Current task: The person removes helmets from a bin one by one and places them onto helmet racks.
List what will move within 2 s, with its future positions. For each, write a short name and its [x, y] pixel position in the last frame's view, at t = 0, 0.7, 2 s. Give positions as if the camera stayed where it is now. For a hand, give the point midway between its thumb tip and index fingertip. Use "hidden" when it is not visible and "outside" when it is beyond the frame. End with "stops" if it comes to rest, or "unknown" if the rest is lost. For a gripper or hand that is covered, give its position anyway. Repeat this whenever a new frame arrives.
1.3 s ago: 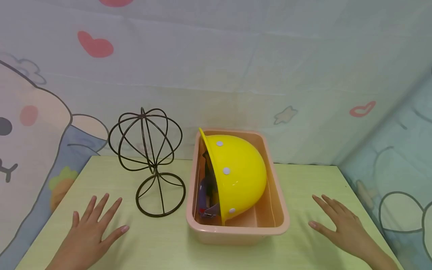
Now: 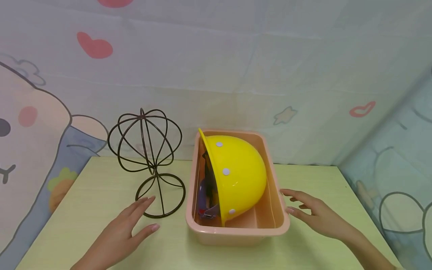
left hand: [160, 205] [178, 195] [211, 183]

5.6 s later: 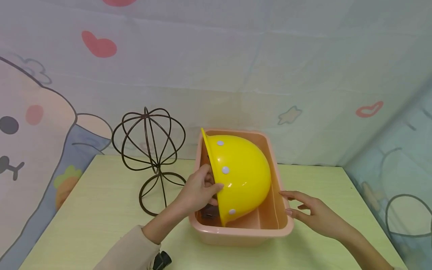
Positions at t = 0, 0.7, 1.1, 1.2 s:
yellow hard hat: [239, 175] [238, 174] [234, 164] [234, 161]
left hand: [220, 178] [217, 176] [212, 166] [210, 165]

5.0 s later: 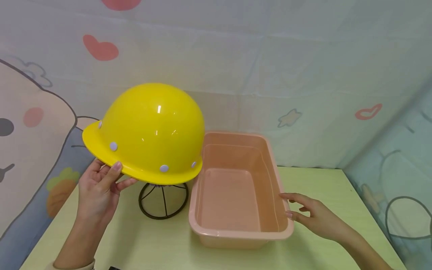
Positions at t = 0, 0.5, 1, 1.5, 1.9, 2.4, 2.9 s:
left hand: [124, 154] [125, 158] [125, 163] [126, 168] [126, 170] [129, 176] [125, 176]

